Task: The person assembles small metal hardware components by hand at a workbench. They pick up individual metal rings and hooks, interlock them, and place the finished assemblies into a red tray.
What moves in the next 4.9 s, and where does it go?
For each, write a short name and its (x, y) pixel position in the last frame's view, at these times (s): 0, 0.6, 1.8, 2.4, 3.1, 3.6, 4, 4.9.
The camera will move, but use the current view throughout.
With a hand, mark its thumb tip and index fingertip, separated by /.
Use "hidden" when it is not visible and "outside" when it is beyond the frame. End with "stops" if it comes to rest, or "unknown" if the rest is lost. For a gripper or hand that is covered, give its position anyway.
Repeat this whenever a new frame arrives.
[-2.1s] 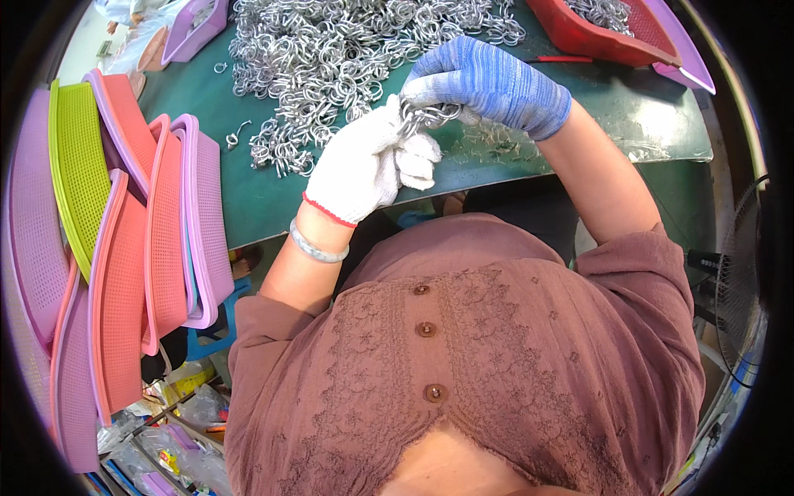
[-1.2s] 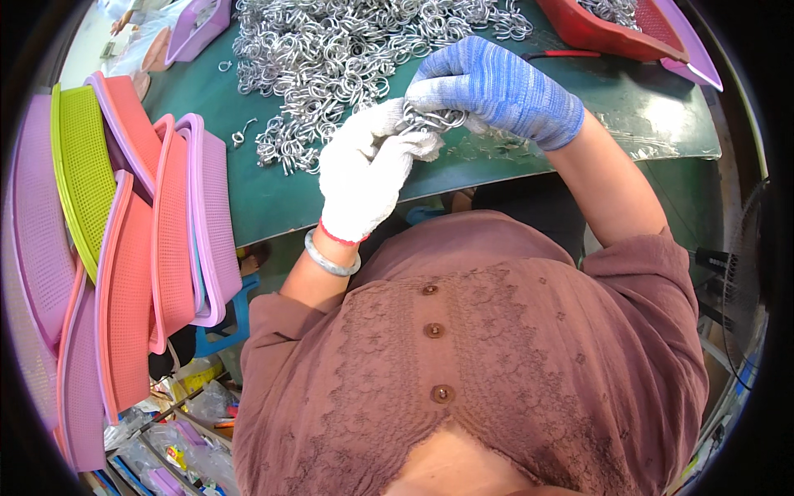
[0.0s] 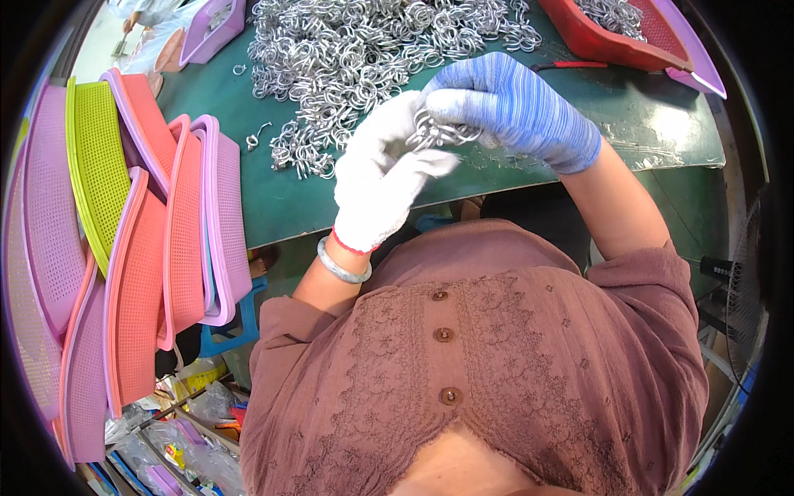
silver ring-and-hook cluster: (440, 131) (424, 111) (431, 96) (416, 97) (422, 95) (440, 102) hidden hidden
left hand: (444, 156)/(446, 106) (429, 130)/(439, 130) (400, 74)/(416, 107) (333, 87)/(405, 104) (353, 92)/(428, 115) (360, 104)/(428, 122) (350, 124)/(395, 131) (397, 147)/(409, 133)
right hand: (437, 112)/(427, 113) (431, 99)/(421, 106) (432, 114)/(412, 91) (430, 99)/(389, 81) (435, 100)/(387, 81) (448, 92)/(405, 72) unknown

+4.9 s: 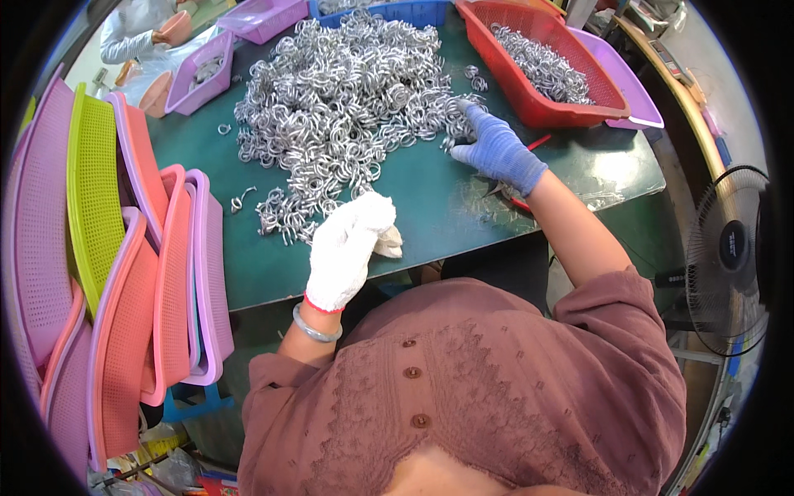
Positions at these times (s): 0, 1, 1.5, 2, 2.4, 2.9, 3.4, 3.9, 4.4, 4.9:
silver ring-and-hook cluster: hidden hidden hidden hidden hidden (486, 158) (483, 161) (446, 187) (423, 195) (422, 200)
left hand: (378, 217)/(386, 204) (375, 214)/(384, 205) (375, 216)/(385, 203) (379, 219)/(385, 203) (386, 204)/(377, 178) (391, 202)/(381, 188) (400, 202)/(387, 183) (424, 211)/(408, 178) (418, 214)/(407, 198) (412, 215)/(405, 203)
right hand: (456, 148)/(459, 99) (437, 161)/(413, 151) (425, 162)/(419, 155) (429, 168)/(422, 159) (429, 162)/(428, 156) (515, 67)/(522, 52) (496, 164)/(479, 142) (454, 197)/(437, 177) (435, 199)/(414, 182) (430, 213)/(417, 182)

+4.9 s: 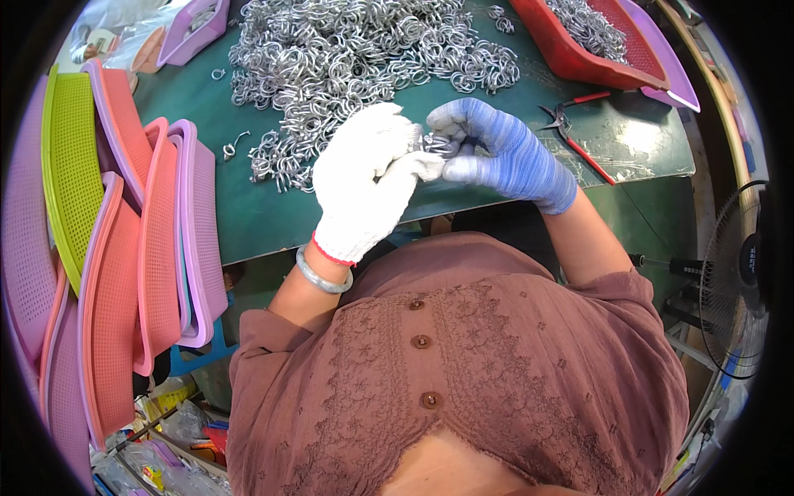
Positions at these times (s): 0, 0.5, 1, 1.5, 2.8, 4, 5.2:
silver ring-and-hook cluster: (434, 145) (422, 128) (421, 120) (417, 128) (424, 122) (427, 131) (425, 131)
left hand: (422, 162)/(415, 147) (397, 144)/(404, 120) (385, 132)/(407, 121) (382, 123)/(409, 118) (404, 142)/(404, 106) (427, 162)/(391, 99) (429, 159)/(397, 104)
right hand: (444, 161)/(430, 124) (440, 139)/(426, 112) (442, 119)/(421, 110) (432, 131)/(433, 128) (445, 122)/(435, 141) (450, 115)/(426, 117) (442, 126)/(421, 120)

